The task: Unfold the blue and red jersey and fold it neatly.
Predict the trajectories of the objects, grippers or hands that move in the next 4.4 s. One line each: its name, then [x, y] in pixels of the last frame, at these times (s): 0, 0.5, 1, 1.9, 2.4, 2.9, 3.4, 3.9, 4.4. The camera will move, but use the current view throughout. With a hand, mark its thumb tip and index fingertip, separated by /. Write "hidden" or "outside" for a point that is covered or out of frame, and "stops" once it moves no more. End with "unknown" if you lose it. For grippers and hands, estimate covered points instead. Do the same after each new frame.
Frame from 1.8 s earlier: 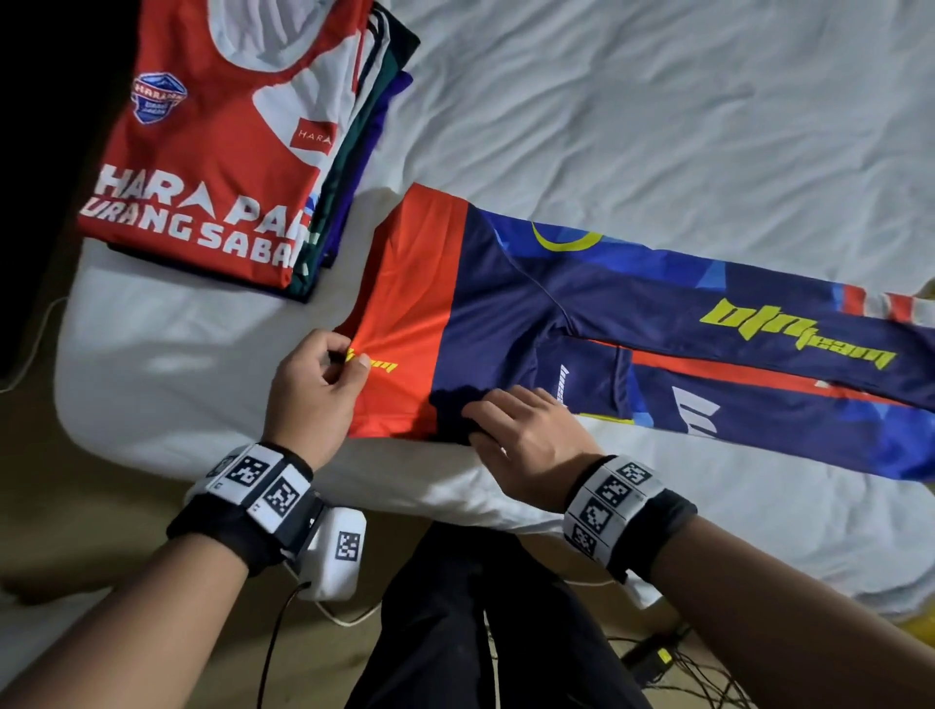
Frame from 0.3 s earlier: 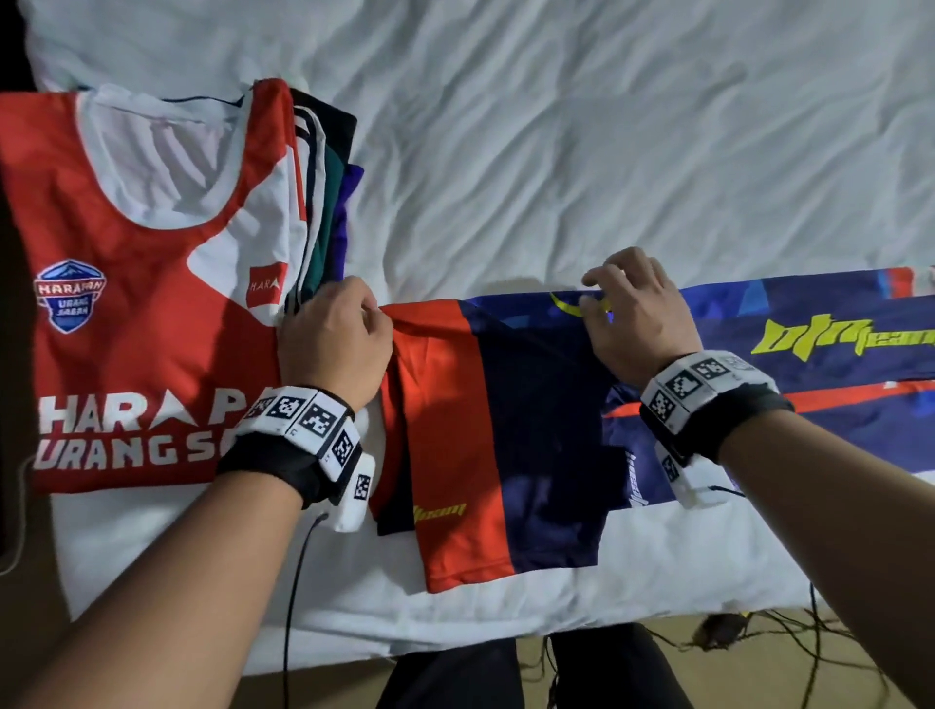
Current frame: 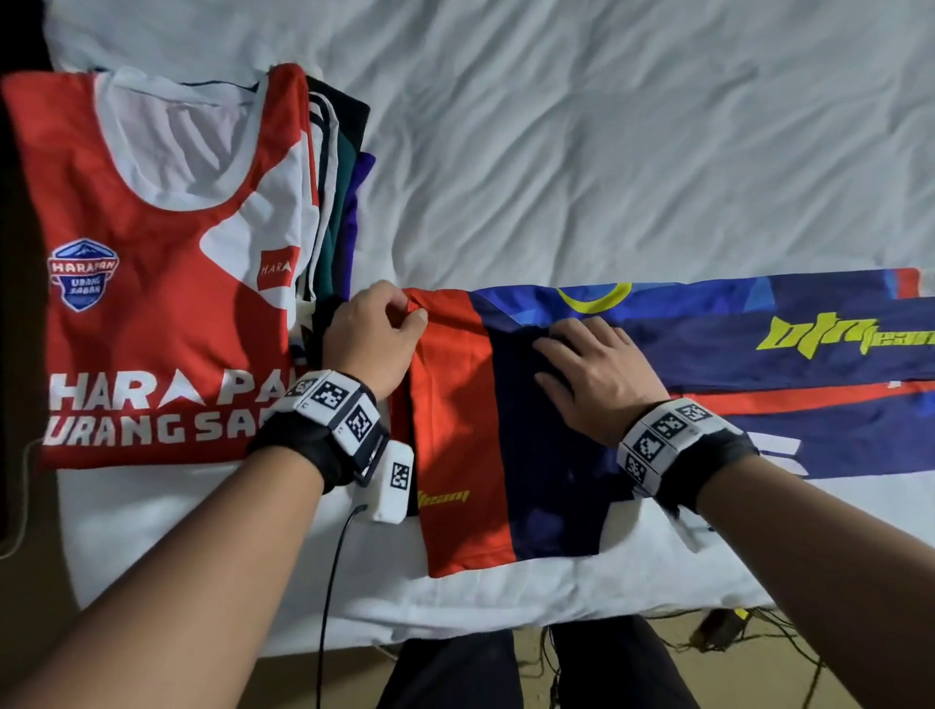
blue and red jersey: [675, 383] [685, 378] [651, 404] [690, 400] [700, 409] [686, 382] [722, 366] [739, 383] [707, 388]
left hand: [423, 304]/[409, 313] [388, 314]/[382, 304] [383, 308]/[372, 290] [463, 390]/[436, 333] [487, 347]/[460, 343] [436, 296]/[430, 297] [522, 383]/[489, 311] [537, 366]/[479, 297] [904, 467]/[876, 434]
right hand: [543, 376]/[545, 351] [569, 321]/[560, 317] [614, 298]/[606, 283] [456, 577]/[461, 553] [676, 328]/[661, 343] [677, 276]/[666, 264] [602, 390]/[618, 323] [639, 366]/[646, 294] outside

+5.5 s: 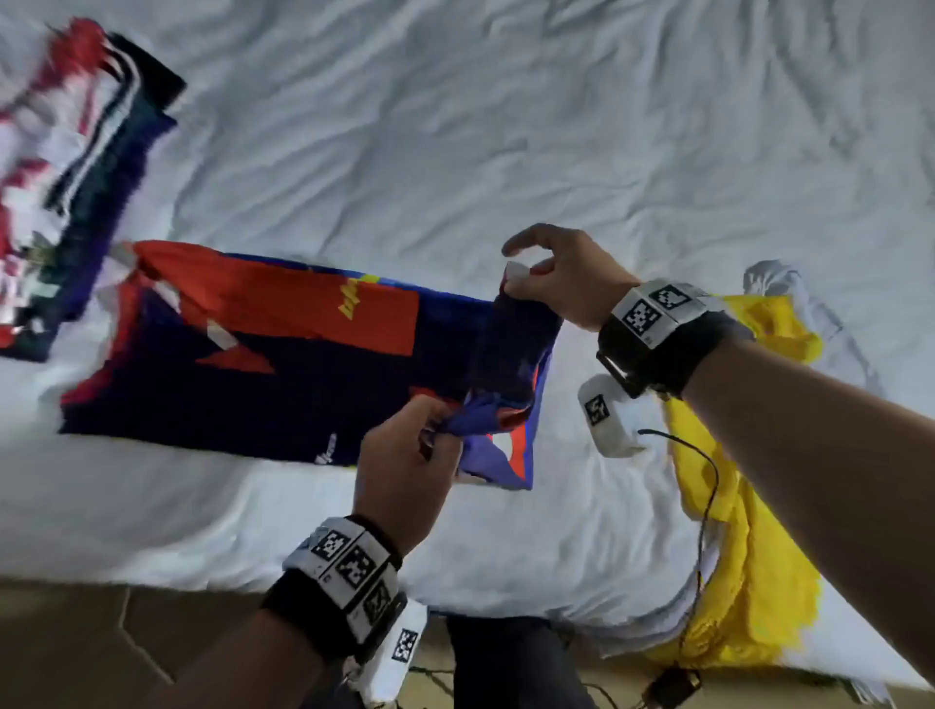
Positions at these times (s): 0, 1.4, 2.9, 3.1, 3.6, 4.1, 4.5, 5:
blue and red jersey: [321, 365] [323, 368] [314, 362] [320, 273] [311, 382] [292, 410] [303, 408] [223, 359]
left hand: [446, 441]/[459, 433] [216, 335]/[188, 278] [161, 259]/[153, 258] [49, 164]/[81, 160] [74, 442]/[109, 446] [133, 464]/[132, 515] [178, 445]/[174, 463] outside
right hand: [507, 275]/[504, 256] [336, 361]/[364, 309] [399, 307]/[411, 299] [416, 252]/[437, 253] [370, 490]/[371, 488] [297, 347]/[304, 318] [284, 337]/[296, 325] [171, 265]/[152, 234]

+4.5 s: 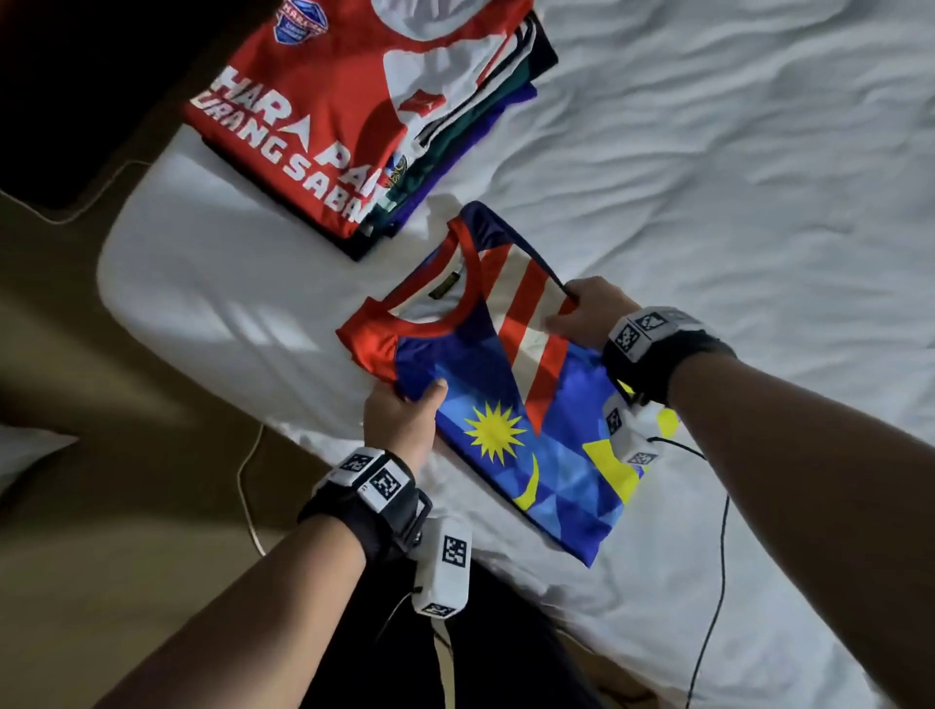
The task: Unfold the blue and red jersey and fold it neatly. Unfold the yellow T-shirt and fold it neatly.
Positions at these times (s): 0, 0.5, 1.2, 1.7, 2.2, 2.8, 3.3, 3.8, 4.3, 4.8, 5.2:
blue and red jersey: [497, 380] [477, 316] [357, 71] [395, 125] [387, 123] [390, 121] [412, 65] stops
yellow T-shirt: outside outside outside outside outside outside outside outside outside outside [876, 594]
left hand: [437, 379]/[428, 392] [389, 235]/[376, 213] outside [251, 55]/[241, 82] [199, 79]/[200, 89] [260, 109]/[259, 64] [472, 187]/[478, 179] outside outside outside outside
right hand: [549, 322]/[557, 314] [557, 240]/[547, 205] outside [367, 171]/[382, 185] [347, 200]/[368, 203] [328, 219]/[368, 166] [575, 365]/[587, 361] outside outside outside outside

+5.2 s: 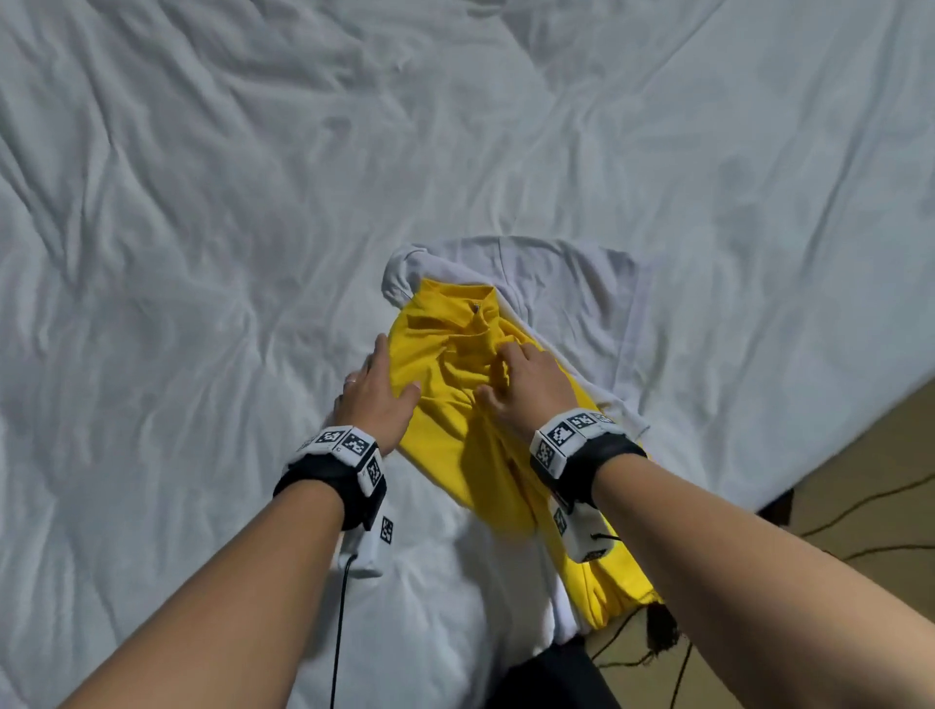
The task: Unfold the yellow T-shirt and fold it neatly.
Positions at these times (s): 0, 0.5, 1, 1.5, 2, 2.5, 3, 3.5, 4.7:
yellow T-shirt: [497, 431] [510, 463] outside hidden hidden hidden hidden hidden hidden
left hand: [419, 379]/[380, 337] [290, 428]/[275, 435] unknown
right hand: [478, 388]/[496, 363] [542, 380]/[506, 362] unknown

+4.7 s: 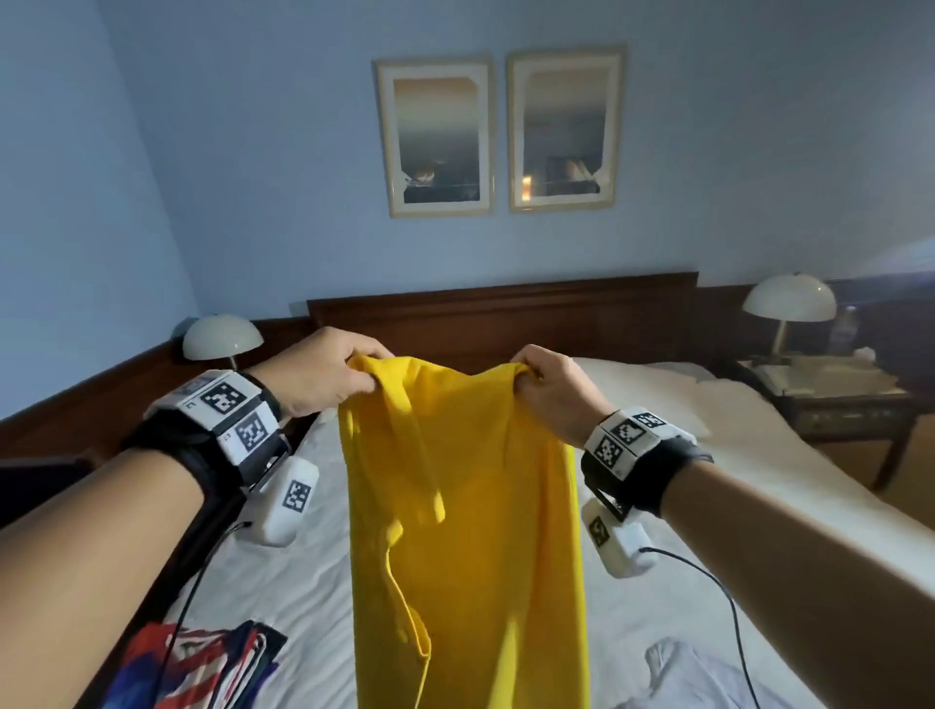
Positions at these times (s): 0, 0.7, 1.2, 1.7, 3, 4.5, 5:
yellow T-shirt: [467, 541] [528, 517] [458, 528] [503, 498] [471, 549] outside outside
left hand: [382, 384]/[400, 379] [461, 355]/[472, 372] [452, 433]/[393, 425] [397, 371]/[407, 382] [370, 467]/[356, 471] outside outside
right hand: [517, 377]/[508, 381] [529, 427]/[531, 431] [542, 405]/[533, 413] [556, 434]/[574, 434] [617, 473]/[607, 479] outside outside

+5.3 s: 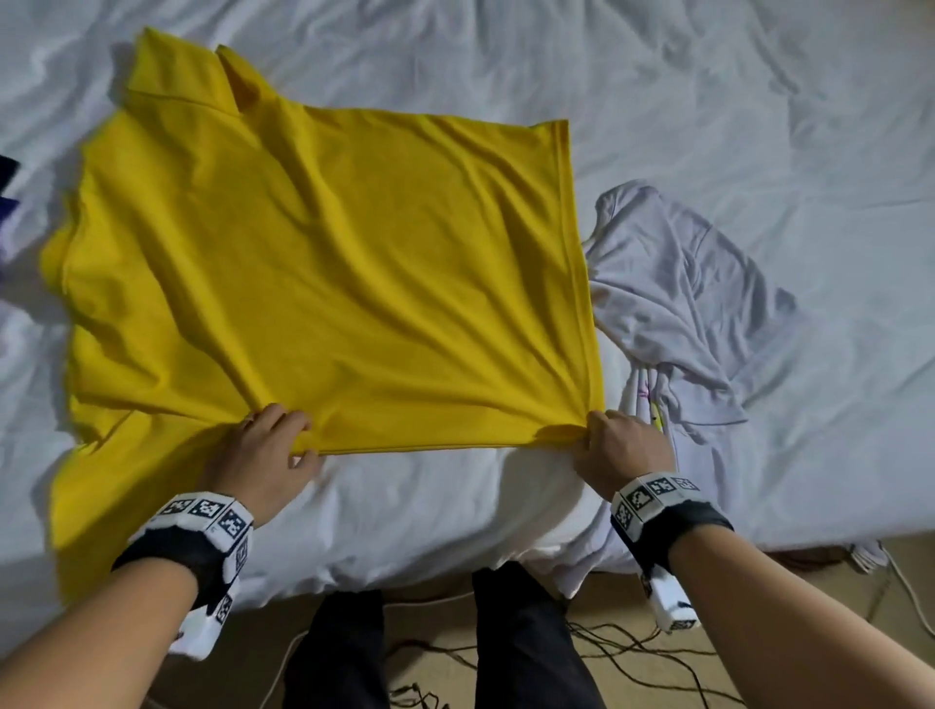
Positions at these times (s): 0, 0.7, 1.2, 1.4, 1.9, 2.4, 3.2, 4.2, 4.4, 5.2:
yellow T-shirt: [329, 278] [277, 294] [234, 324] [240, 335] [249, 341] [247, 284] [223, 303] [205, 287] [220, 275] [308, 280]
left hand: [305, 455]/[303, 439] [116, 449]/[93, 436] [31, 522]/[45, 541] [87, 550]/[83, 567] [77, 581]/[38, 609] [42, 384]/[42, 423] [61, 324]/[64, 340] [68, 397]/[52, 416] [50, 417]/[45, 424] [230, 457]/[245, 451]
right hand: [584, 434]/[595, 441] [207, 480]/[233, 511] [202, 532]/[217, 526] [201, 539]/[203, 542] [213, 564]/[235, 563] [169, 341]/[186, 345] [59, 195]/[72, 191] [72, 225]/[78, 217] [143, 290]/[149, 293] [537, 434]/[528, 434]

